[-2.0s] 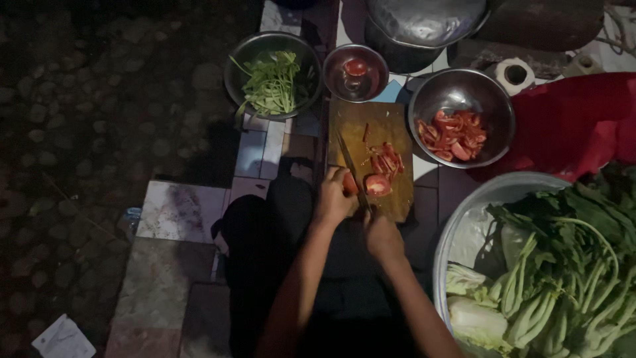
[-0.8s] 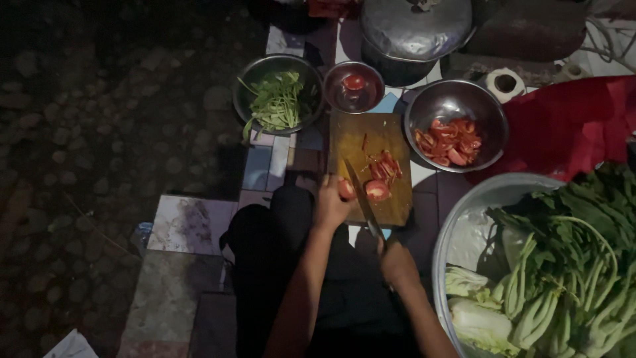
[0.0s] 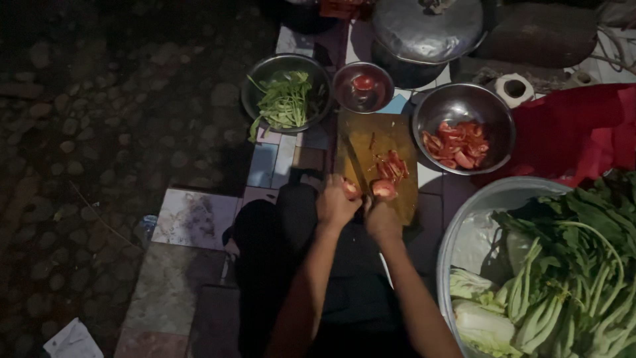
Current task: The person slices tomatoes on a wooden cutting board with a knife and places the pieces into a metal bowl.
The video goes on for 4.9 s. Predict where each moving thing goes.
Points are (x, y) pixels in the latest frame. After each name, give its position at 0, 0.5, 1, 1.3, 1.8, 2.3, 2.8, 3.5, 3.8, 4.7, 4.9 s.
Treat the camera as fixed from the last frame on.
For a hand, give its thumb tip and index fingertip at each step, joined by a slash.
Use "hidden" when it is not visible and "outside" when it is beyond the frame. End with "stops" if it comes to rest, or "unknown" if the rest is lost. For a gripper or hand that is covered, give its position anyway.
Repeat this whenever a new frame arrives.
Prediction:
kitchen knife: (358, 174) (361, 191) (364, 209) (364, 212) (358, 203) (344, 179) (366, 222) (351, 181) (364, 205) stops
left hand: (361, 199)/(342, 178) (355, 194)/(349, 183) (354, 199)/(348, 182) (351, 199)/(347, 182) (352, 200)/(348, 184) (348, 200)/(346, 184) (351, 199)/(346, 182) (354, 198)/(345, 189) (347, 195)/(347, 176) (350, 197)/(350, 189) (353, 200)/(352, 188)
right hand: (368, 198)/(375, 205) (375, 224)/(382, 231) (383, 247)/(392, 249) (382, 252)/(391, 255) (373, 235)/(381, 238) (356, 207)/(364, 210) (383, 261)/(385, 267) (365, 210)/(371, 211) (381, 243)/(387, 249) stops

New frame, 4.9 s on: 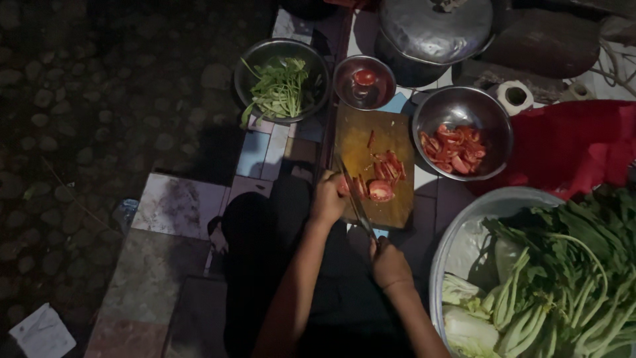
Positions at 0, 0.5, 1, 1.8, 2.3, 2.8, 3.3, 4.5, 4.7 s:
kitchen knife: (356, 200) (347, 180) (351, 189) (356, 190) (356, 194) (355, 193) (354, 191) (352, 190) (360, 202)
right hand: (372, 240)/(376, 245) (359, 209)/(361, 209) (364, 222)/(369, 227) (369, 224)/(373, 227) (369, 228)/(375, 230) (368, 226)/(373, 233) (366, 226)/(371, 231) (364, 219)/(366, 226) (370, 237)/(377, 245)

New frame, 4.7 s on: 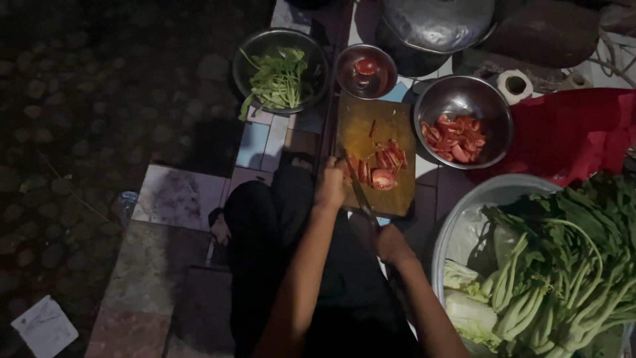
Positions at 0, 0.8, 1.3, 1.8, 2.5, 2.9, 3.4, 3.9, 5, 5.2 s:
kitchen knife: (360, 192) (357, 190) (352, 176) (367, 181) (362, 189) (368, 210) (364, 206) (360, 183) (360, 198) (360, 207)
tomato half: (383, 179) (383, 179) (383, 179) (383, 179) (383, 179) (385, 180) (376, 162) (344, 169) (349, 176) (352, 180)
left hand: (339, 182)/(345, 163) (346, 177)/(341, 155) (347, 173)/(339, 157) (349, 179)/(352, 166) (335, 164)/(334, 155) (391, 186)/(391, 167) (382, 165)/(368, 149) (354, 171)/(333, 161) (351, 188)/(345, 170) (354, 194)/(347, 170)
right hand: (370, 225)/(376, 234) (365, 218)/(369, 225) (363, 205)/(366, 213) (377, 212)/(381, 216) (374, 222)/(378, 237) (373, 221)/(375, 227) (368, 216)/(374, 228) (369, 212)/(374, 232) (378, 240)/(381, 251) (379, 250)/(383, 260)

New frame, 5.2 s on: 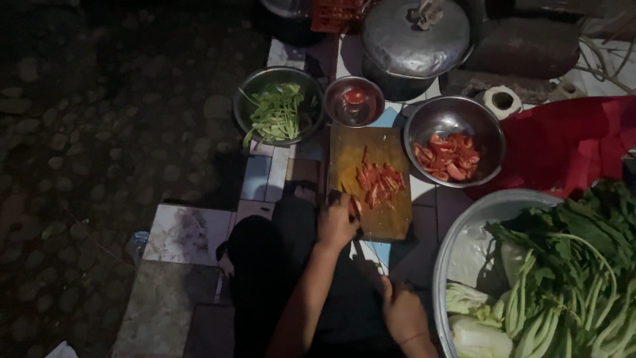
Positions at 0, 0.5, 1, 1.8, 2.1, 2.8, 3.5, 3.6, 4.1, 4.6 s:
kitchen knife: (364, 234) (363, 228) (367, 227) (367, 236) (364, 230) (357, 210) (352, 189) (349, 180) (368, 230) (352, 186)
right hand: (386, 278)/(391, 287) (386, 278)/(390, 291) (386, 271)/(391, 289) (386, 285)/(390, 301) (379, 272)/(384, 288) (371, 247)/(376, 256) (367, 220)/(370, 229) (364, 209)/(366, 218) (384, 270)/(388, 291) (368, 216)/(372, 226)

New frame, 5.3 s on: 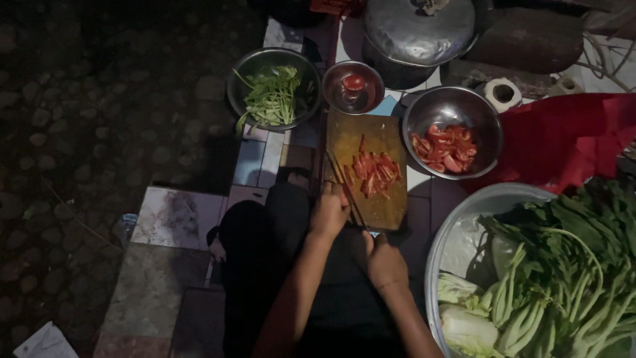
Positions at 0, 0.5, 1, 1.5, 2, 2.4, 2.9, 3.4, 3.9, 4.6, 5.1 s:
kitchen knife: (349, 197) (352, 200) (338, 172) (364, 223) (347, 173) (348, 166) (353, 189) (357, 191) (355, 182) (352, 183) (370, 231)
right hand: (367, 233)/(376, 244) (367, 237)/(374, 249) (350, 200)/(357, 216) (381, 261)/(386, 280) (361, 203)/(365, 210) (364, 198)/(363, 204) (371, 223)/(374, 231) (371, 229)/(375, 232) (369, 217)/(369, 227) (366, 221)/(368, 226) (388, 267)/(392, 281)

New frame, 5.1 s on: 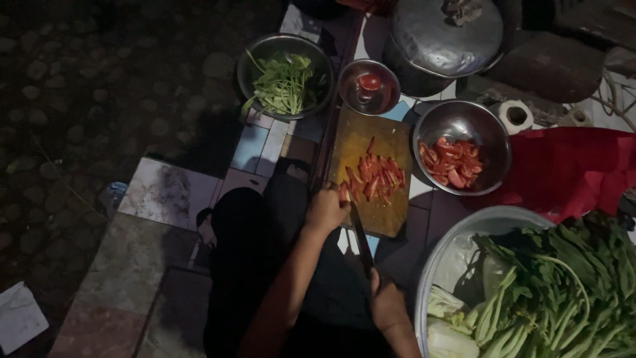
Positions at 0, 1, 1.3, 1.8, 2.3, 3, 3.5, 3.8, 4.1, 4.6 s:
kitchen knife: (359, 232) (362, 194) (361, 194) (357, 195) (355, 196) (356, 194) (355, 194) (355, 191) (354, 182) (346, 163)
left hand: (349, 204)/(340, 193) (351, 199)/(343, 199) (350, 200)/(343, 200) (349, 197)/(348, 181) (347, 200)/(342, 199) (349, 194)/(349, 191) (347, 196)/(349, 192) (347, 194)/(345, 194) (345, 189)/(348, 188) (343, 191)/(346, 188)
right hand: (373, 270)/(374, 283) (375, 233)/(376, 239) (373, 233)/(374, 242) (366, 235)/(365, 247) (365, 236)/(364, 250) (367, 235)/(367, 247) (365, 236)/(365, 248) (362, 230)/(361, 239) (361, 221)/(359, 231) (350, 200)/(351, 205)

